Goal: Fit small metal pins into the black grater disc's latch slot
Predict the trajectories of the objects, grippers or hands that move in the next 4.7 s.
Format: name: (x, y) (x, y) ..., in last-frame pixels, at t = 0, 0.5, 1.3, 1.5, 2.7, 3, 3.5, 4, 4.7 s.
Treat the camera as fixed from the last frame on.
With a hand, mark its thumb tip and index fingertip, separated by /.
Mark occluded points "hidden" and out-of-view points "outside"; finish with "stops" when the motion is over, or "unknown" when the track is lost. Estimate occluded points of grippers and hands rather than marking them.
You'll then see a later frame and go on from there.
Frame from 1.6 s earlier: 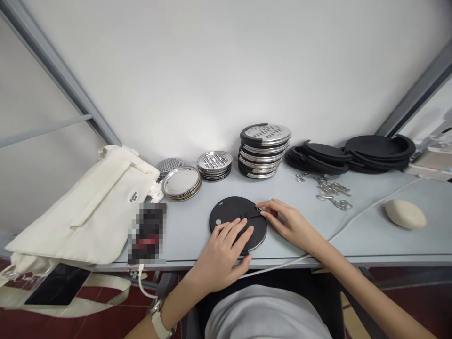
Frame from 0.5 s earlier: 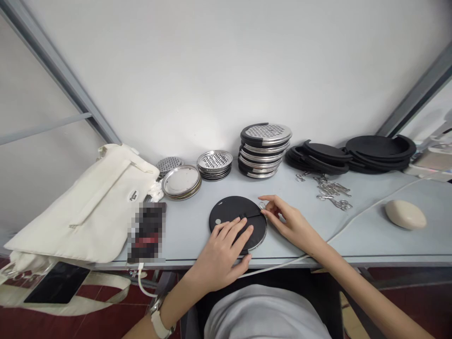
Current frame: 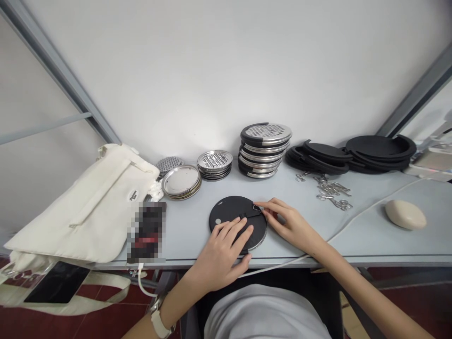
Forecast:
right hand: (265, 212)/(253, 206) (267, 211)/(251, 202) (267, 213)/(253, 203) (268, 214)/(253, 205) (265, 213)/(266, 217) (267, 212)/(262, 210) (277, 210)/(265, 210) (268, 210)/(260, 212) (266, 212)/(253, 206)

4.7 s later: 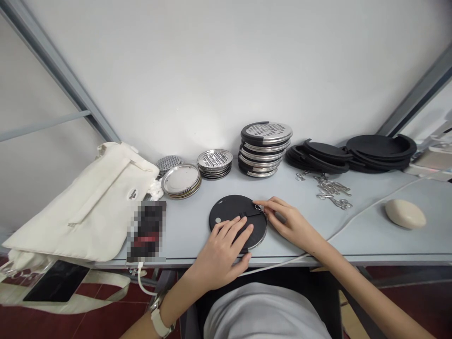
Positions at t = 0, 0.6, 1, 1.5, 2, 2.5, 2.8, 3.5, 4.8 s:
right hand: (266, 211)/(253, 205) (264, 211)/(253, 206) (265, 210)/(255, 208) (264, 210)/(261, 208) (265, 210)/(260, 210) (266, 208)/(260, 209) (265, 208)/(269, 216) (262, 207)/(258, 210) (264, 212)/(257, 208)

